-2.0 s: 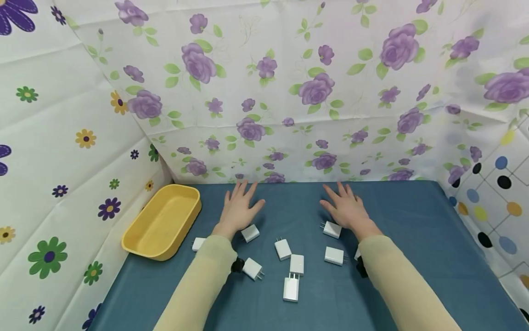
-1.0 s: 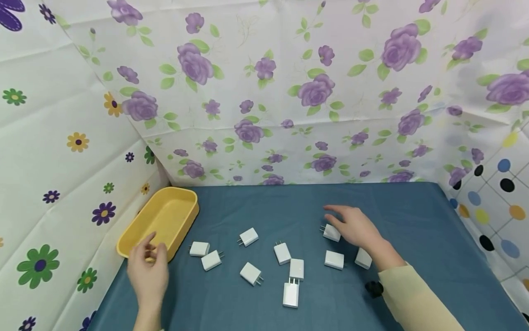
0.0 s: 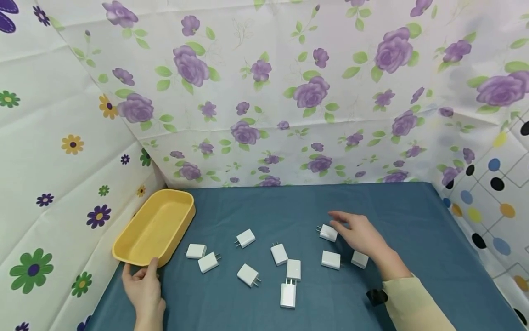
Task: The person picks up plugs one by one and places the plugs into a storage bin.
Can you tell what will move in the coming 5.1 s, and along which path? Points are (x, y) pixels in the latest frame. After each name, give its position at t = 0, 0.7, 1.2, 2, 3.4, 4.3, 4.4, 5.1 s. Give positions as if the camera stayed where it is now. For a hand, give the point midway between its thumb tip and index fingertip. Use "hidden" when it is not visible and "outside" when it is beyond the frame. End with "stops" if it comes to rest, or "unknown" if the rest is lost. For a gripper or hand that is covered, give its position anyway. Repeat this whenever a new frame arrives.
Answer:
yellow plastic bin: (155, 227) (174, 221) (200, 210) (243, 204) (286, 205) stops
left hand: (139, 258) (147, 246) (169, 231) (205, 212) (244, 206) stops
right hand: (325, 216) (322, 215) (318, 219) (318, 220) (346, 246) (327, 236) (329, 234) (331, 238)

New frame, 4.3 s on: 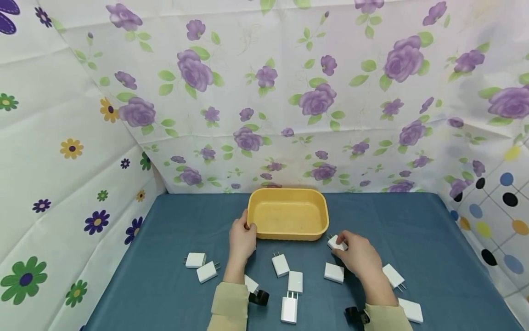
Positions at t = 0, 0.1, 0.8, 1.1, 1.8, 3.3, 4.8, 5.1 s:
yellow plastic bin: (288, 213) (288, 213) (289, 215) (289, 214) (289, 215) (298, 220) stops
white charger plug: (336, 243) (336, 244) (337, 249) (336, 246) (337, 243) (353, 234) (279, 212) (279, 211)
left hand: (246, 214) (246, 214) (247, 214) (247, 214) (247, 214) (255, 218) stops
right hand: (330, 246) (333, 244) (335, 249) (328, 243) (328, 238) (348, 232) (275, 209) (275, 208)

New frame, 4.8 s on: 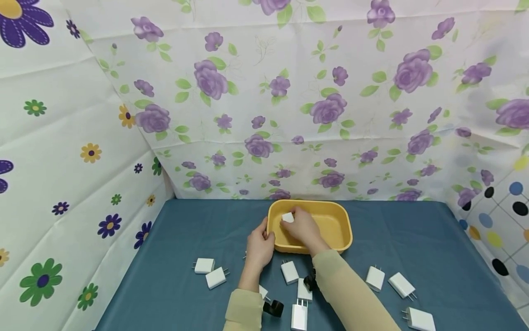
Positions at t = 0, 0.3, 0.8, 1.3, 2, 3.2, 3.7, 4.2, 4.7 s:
right hand: (283, 215) (282, 214) (282, 215) (279, 216) (279, 216) (288, 209) (334, 225) (368, 265) (368, 272)

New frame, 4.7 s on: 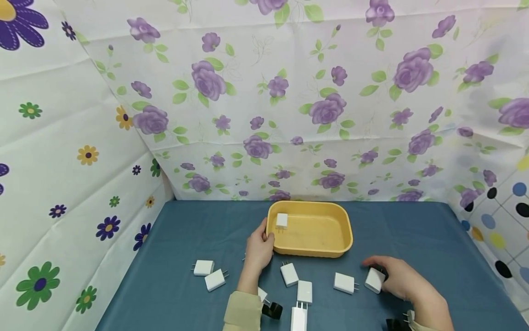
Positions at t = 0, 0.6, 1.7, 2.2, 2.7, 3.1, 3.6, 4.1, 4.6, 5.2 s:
white charger plug: (374, 280) (368, 277) (363, 273) (365, 266) (362, 260) (360, 254) (352, 244) (320, 232) (302, 224) (297, 220)
right hand: (368, 273) (359, 275) (353, 272) (353, 263) (350, 252) (349, 248) (344, 237) (313, 226) (296, 218) (292, 216)

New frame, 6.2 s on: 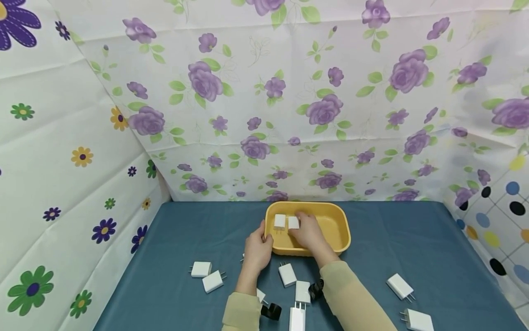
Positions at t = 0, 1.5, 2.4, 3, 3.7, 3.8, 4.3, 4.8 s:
right hand: (288, 220) (284, 218) (284, 218) (287, 215) (304, 215) (308, 216) (328, 230) (336, 253)

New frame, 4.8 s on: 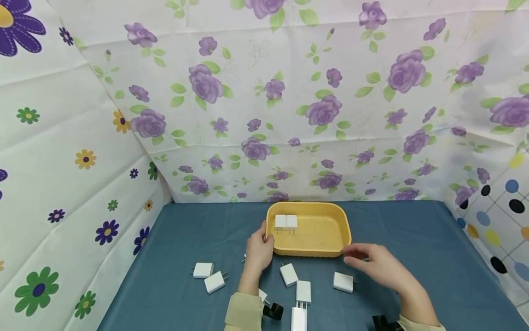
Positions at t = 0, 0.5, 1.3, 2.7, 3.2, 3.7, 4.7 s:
white charger plug: (343, 282) (343, 282) (340, 281) (338, 276) (335, 272) (332, 271) (324, 245)
right hand: (336, 253) (332, 270) (330, 276) (327, 273) (323, 268) (320, 264) (316, 235)

